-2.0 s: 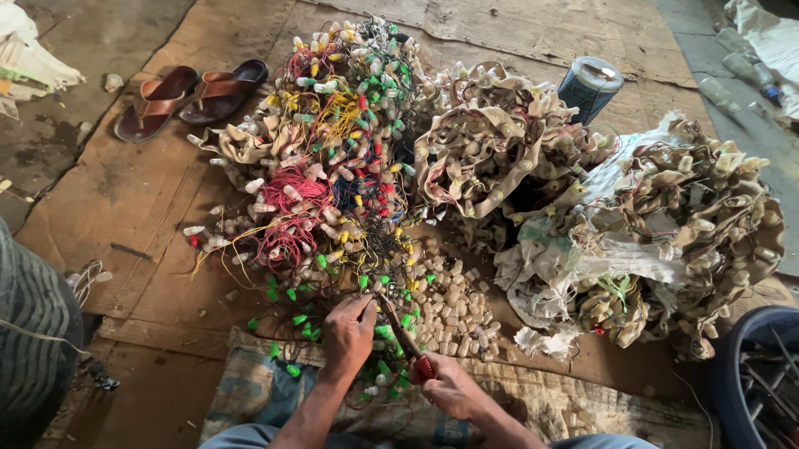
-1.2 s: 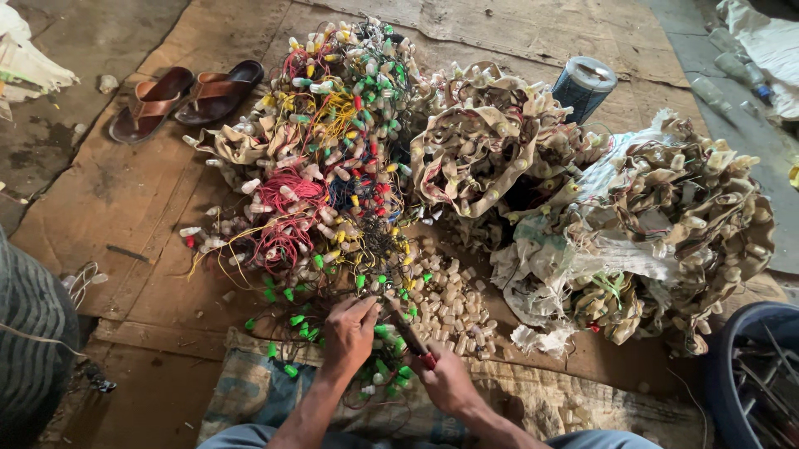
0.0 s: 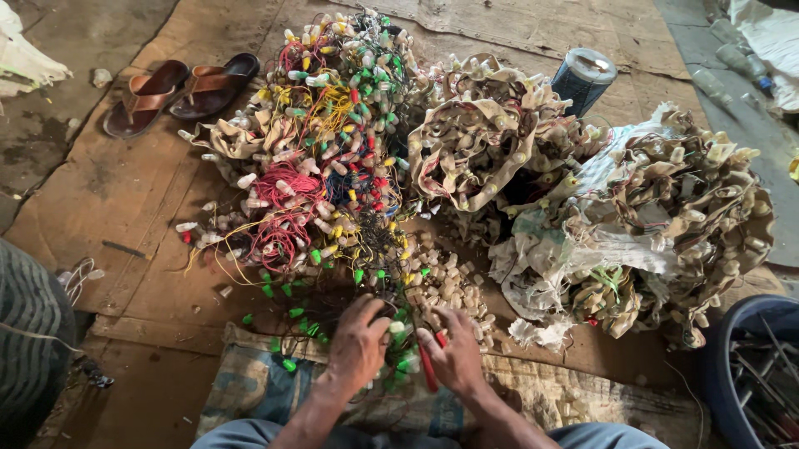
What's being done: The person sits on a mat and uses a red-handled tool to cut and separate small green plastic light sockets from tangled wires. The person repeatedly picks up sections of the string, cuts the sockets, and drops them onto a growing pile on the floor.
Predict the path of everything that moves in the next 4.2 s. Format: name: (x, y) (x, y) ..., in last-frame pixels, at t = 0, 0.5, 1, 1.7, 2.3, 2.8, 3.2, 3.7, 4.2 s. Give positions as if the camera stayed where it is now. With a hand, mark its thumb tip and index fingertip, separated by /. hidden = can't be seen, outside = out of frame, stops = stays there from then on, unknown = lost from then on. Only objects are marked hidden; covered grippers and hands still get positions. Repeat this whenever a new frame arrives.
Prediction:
red-handled pliers: (427, 353) (423, 358) (423, 358) (423, 358) (423, 358) (425, 352) (428, 322) (410, 347) (414, 347)
left hand: (382, 338)/(386, 324) (384, 338)/(390, 327) (386, 323)/(385, 315) (385, 318)/(385, 303) (385, 329)/(382, 298) (370, 300)/(366, 297) (366, 301)/(362, 296) (371, 308)/(365, 302) (373, 307)/(368, 301)
right hand: (423, 330)/(434, 310) (409, 328)/(404, 323) (401, 309)/(402, 321) (408, 306)/(405, 303) (417, 298)/(412, 301) (425, 348)/(446, 338) (431, 333)/(428, 332) (426, 381)/(420, 374) (427, 371)/(422, 359)

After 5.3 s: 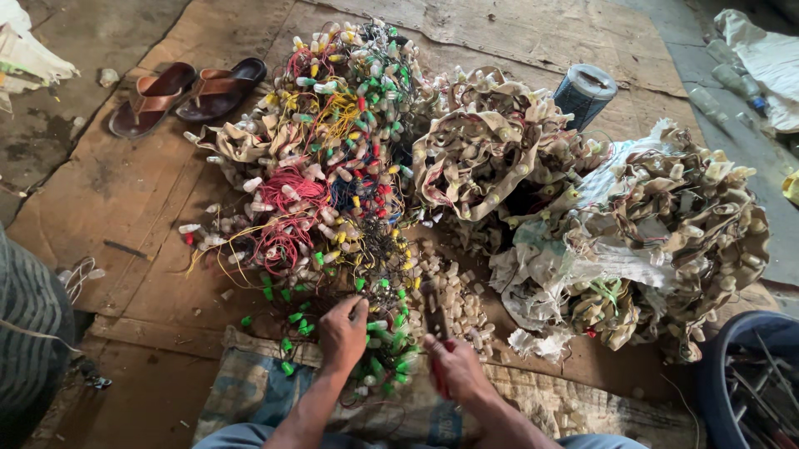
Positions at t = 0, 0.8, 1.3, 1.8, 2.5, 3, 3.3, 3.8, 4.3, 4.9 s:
red-handled pliers: (441, 342) (438, 388) (438, 388) (438, 388) (438, 388) (438, 388) (438, 388) (435, 364) (433, 342) (409, 344)
left hand: (368, 301)/(362, 296) (382, 336)/(388, 322) (384, 334)/(386, 322) (386, 332)/(386, 321) (385, 332)/(382, 322) (390, 332)/(387, 320) (382, 316)/(373, 315) (380, 315)/(369, 316) (376, 311)/(372, 308) (372, 310)/(372, 313)
right hand: (430, 338)/(426, 359) (405, 337)/(402, 332) (398, 330)/(397, 327) (403, 332)/(398, 332) (403, 328)/(399, 327) (408, 322)/(404, 319) (440, 357)/(445, 353) (428, 359)/(434, 366) (420, 343)/(423, 352) (430, 381)/(424, 371)

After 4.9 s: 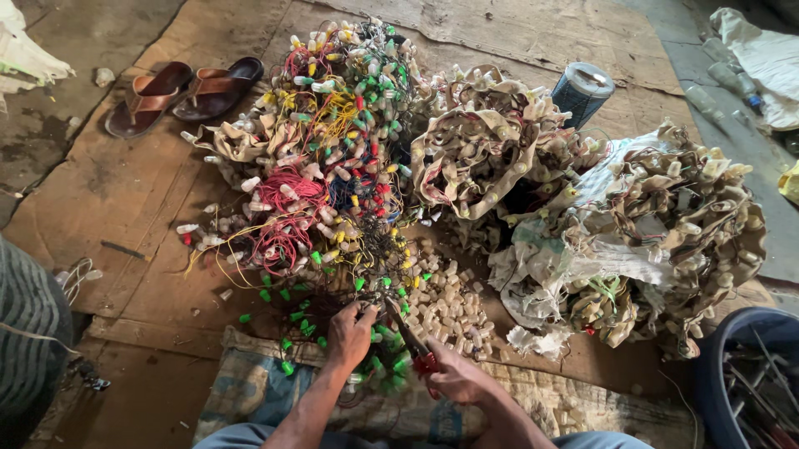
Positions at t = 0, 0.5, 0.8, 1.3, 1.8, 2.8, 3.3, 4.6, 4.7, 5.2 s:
red-handled pliers: (411, 340) (412, 341) (412, 341) (412, 340) (434, 326) hidden hidden hidden hidden hidden
tangled wire string with green sockets: (348, 333) (347, 332) (347, 332) (347, 333) (347, 332) (351, 306) (346, 318) stops
left hand: (373, 307)/(372, 311) (375, 310)/(366, 309) (375, 313)/(369, 316) (374, 310)/(366, 312) (369, 305)/(369, 307) (277, 272)/(287, 281) (398, 327)/(400, 305) (385, 319)/(390, 308) stops
right hand: (430, 378)/(424, 368) (423, 365)/(422, 361) (419, 357)/(422, 356) (432, 348)/(424, 349) (426, 332)/(431, 338) (413, 299)/(410, 293) (406, 319)/(403, 312) (417, 313)/(419, 298) (416, 315)/(422, 293) (411, 312)/(408, 310)

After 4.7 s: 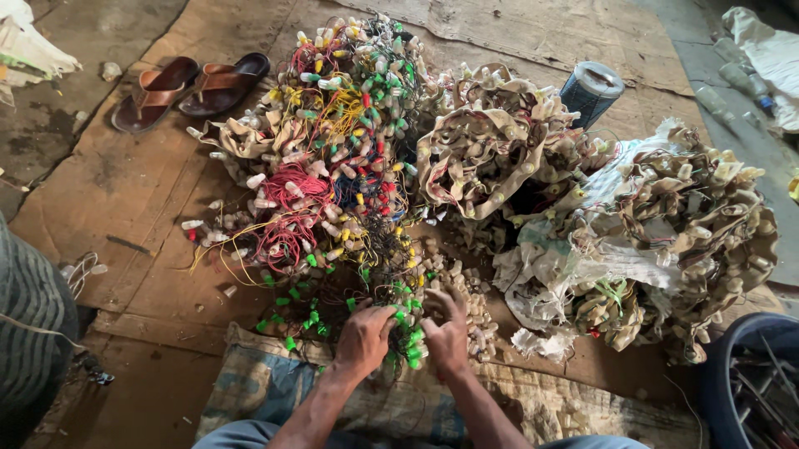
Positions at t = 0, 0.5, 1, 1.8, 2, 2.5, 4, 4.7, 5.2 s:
red-handled pliers: hidden hidden (442, 345) (465, 312) (446, 320) (422, 351) (441, 338) (438, 351) (433, 373)
left hand: (390, 321)/(394, 309) (392, 324)/(392, 309) (390, 315)/(387, 316) (386, 316)/(382, 318) (387, 316)/(382, 316) (379, 309)/(375, 312) (372, 309)/(372, 318) (384, 317)/(377, 322) (395, 332)/(396, 315)
right hand: (420, 317)/(426, 295) (415, 314)/(411, 312) (440, 305)/(441, 302) (462, 342)/(453, 333) (445, 370)/(443, 344) (442, 393)/(430, 377) (429, 352)/(430, 369) (428, 344)/(441, 325) (412, 312)/(409, 327)

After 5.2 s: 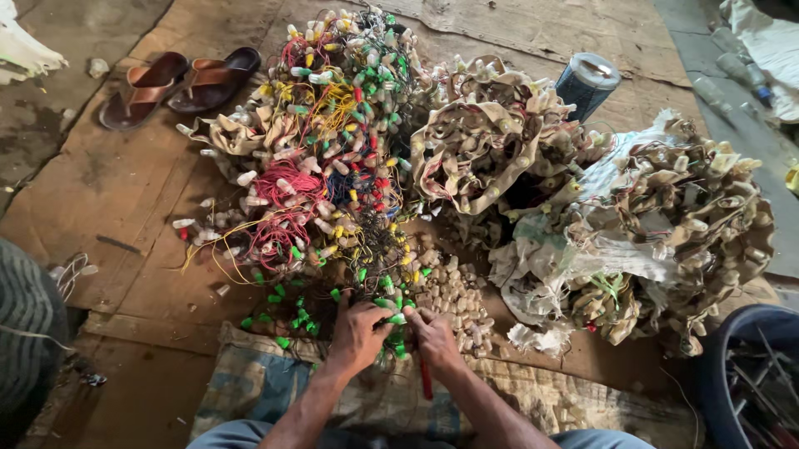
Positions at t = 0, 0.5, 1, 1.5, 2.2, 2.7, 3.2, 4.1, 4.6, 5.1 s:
left hand: (392, 329)/(394, 313) (392, 324)/(392, 318) (394, 323)/(392, 319) (392, 320)/(392, 310) (390, 321)/(391, 312) (390, 319)/(389, 314) (392, 314)/(391, 309) (389, 318)/(391, 312) (394, 321)/(390, 319) (383, 301)/(372, 316)
right hand: (410, 309)/(407, 325) (405, 318)/(399, 317) (410, 317)/(407, 324) (428, 314)/(432, 290) (411, 317)/(406, 306) (407, 318)/(400, 310) (413, 308)/(406, 309) (401, 322)/(403, 319) (394, 329)/(392, 340) (384, 341)/(386, 352)

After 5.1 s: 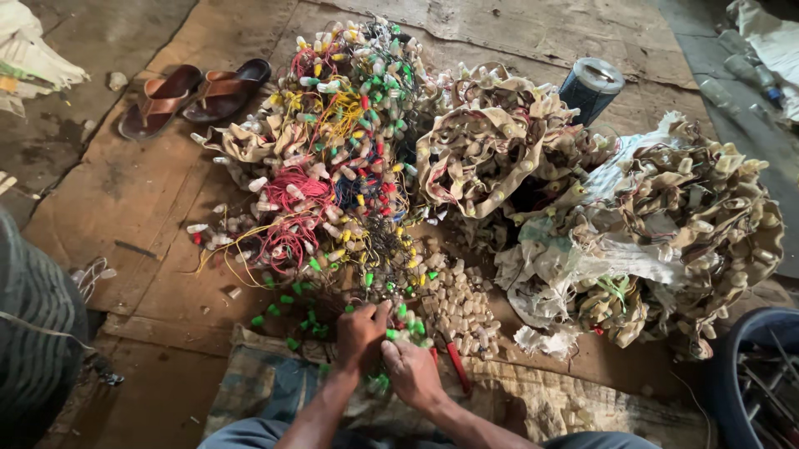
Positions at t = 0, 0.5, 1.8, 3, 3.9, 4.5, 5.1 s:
tangled wire string with green sockets: (352, 326) (347, 328) (325, 334) (347, 331) stops
left hand: (387, 305)/(376, 320) (387, 314)/(380, 325) (360, 348)/(353, 328) (373, 335)/(377, 321) (377, 330)/(375, 322) (374, 331)/(376, 316) (392, 324)/(388, 313)
right hand: (388, 345)/(390, 356) (389, 351)/(393, 368) (374, 335)/(372, 321) (398, 322)/(395, 315) (406, 314)/(406, 303) (397, 323)/(395, 322) (414, 314)/(409, 310)

